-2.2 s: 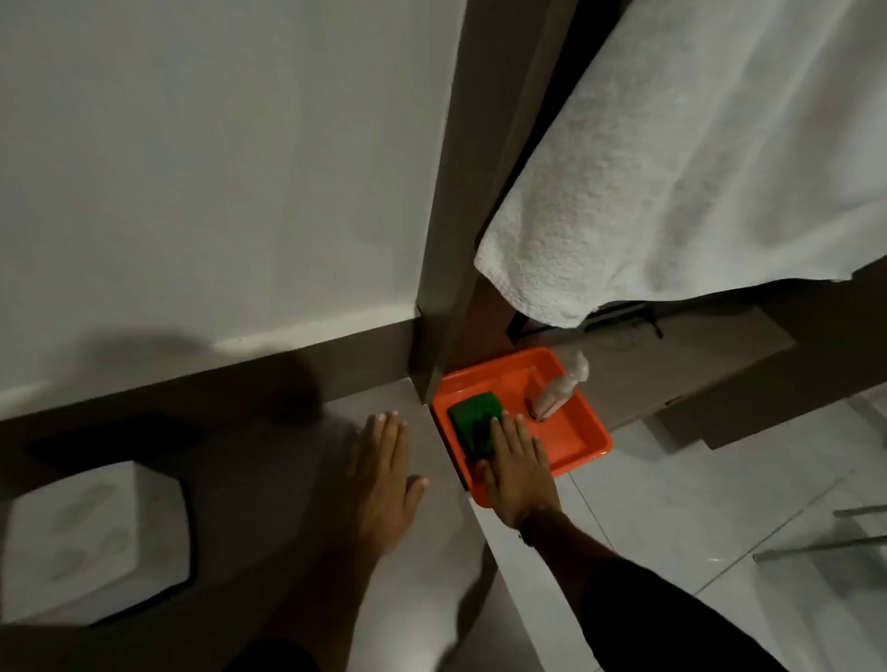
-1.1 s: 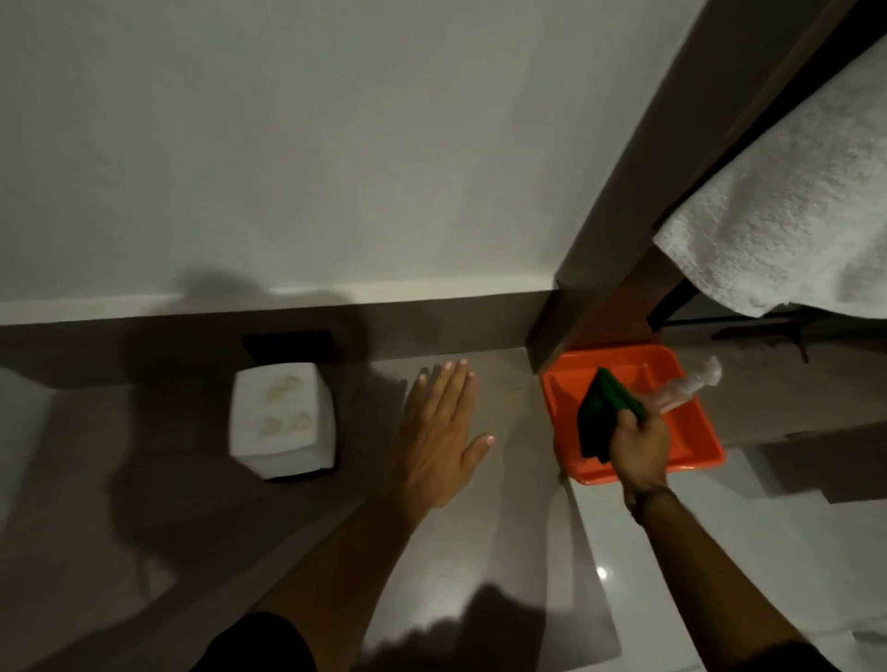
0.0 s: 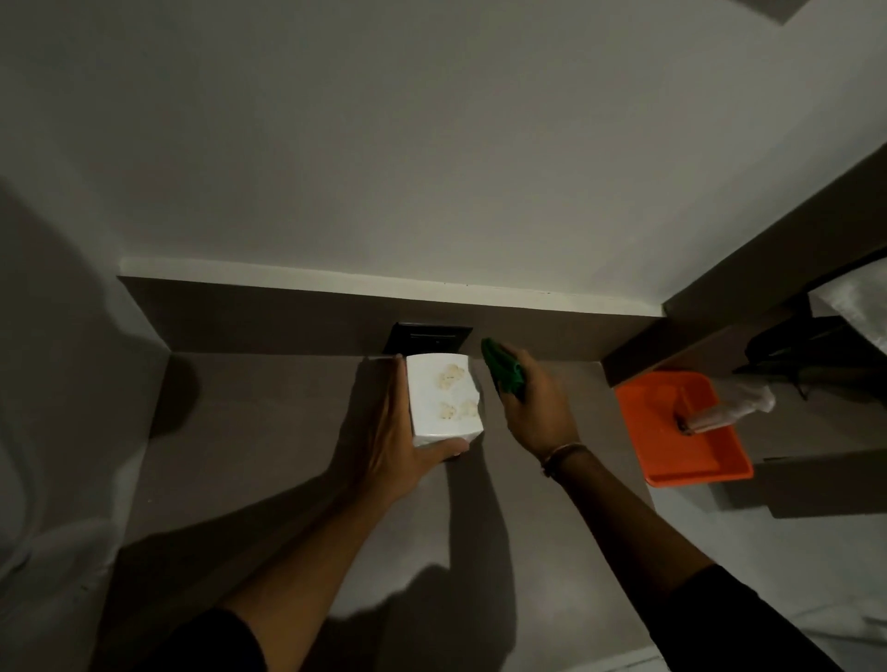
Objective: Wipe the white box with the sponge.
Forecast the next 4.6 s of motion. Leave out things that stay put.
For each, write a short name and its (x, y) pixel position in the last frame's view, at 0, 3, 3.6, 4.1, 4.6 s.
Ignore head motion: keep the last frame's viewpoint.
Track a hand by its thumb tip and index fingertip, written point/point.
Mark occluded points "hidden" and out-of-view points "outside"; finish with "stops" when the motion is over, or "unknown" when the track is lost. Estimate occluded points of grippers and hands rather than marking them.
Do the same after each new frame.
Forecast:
green sponge: (503, 369) (460, 376) (451, 395) (474, 413) (482, 366)
left hand: (460, 451)/(425, 362) (479, 422)/(414, 359) (459, 422)/(414, 386) (454, 440)/(405, 371) (466, 433)/(404, 362)
right hand: (505, 390)/(504, 348) (480, 409)/(437, 378) (477, 419)/(431, 395) (507, 438)/(457, 420) (505, 377)/(476, 338)

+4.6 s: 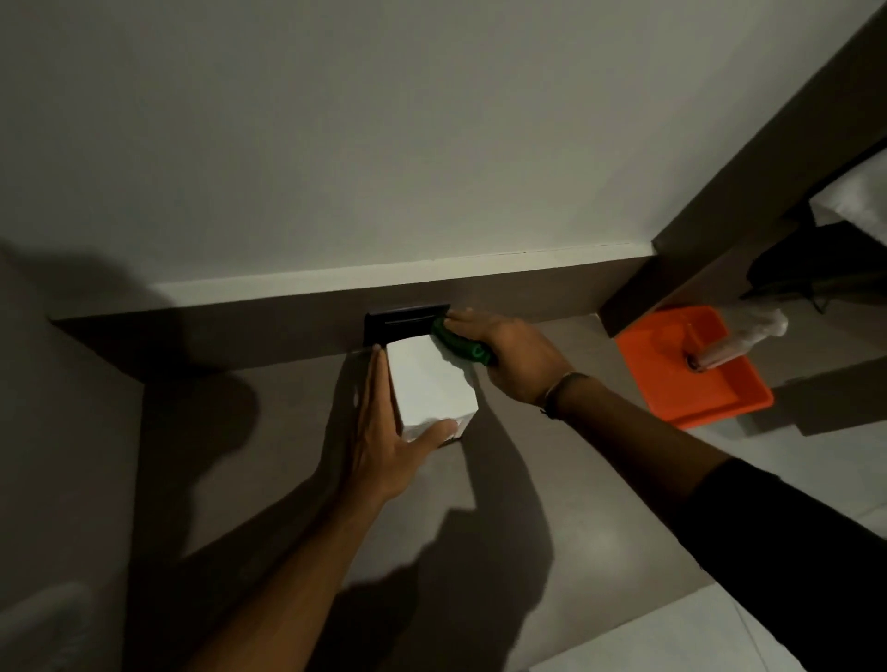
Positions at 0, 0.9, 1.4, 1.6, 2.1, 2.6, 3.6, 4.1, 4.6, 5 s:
green sponge: (463, 344) (516, 427) (460, 446) (487, 396) (488, 394) (481, 400) (477, 409) (484, 395) (473, 412) (463, 398)
left hand: (455, 417)/(381, 355) (451, 381)/(465, 340) (443, 380)/(463, 344) (445, 380)/(463, 343) (448, 382)/(464, 340) (448, 378)/(462, 337) (440, 378)/(453, 346) (446, 379)/(457, 341) (450, 379)/(458, 337) (439, 371)/(435, 325)
right hand: (489, 352)/(451, 316) (510, 434)/(521, 404) (456, 453)/(471, 424) (483, 399)/(482, 377) (479, 395)/(485, 372) (484, 397)/(473, 382) (478, 398)/(470, 391) (470, 406)/(464, 388) (458, 420)/(466, 392) (457, 404)/(445, 391)

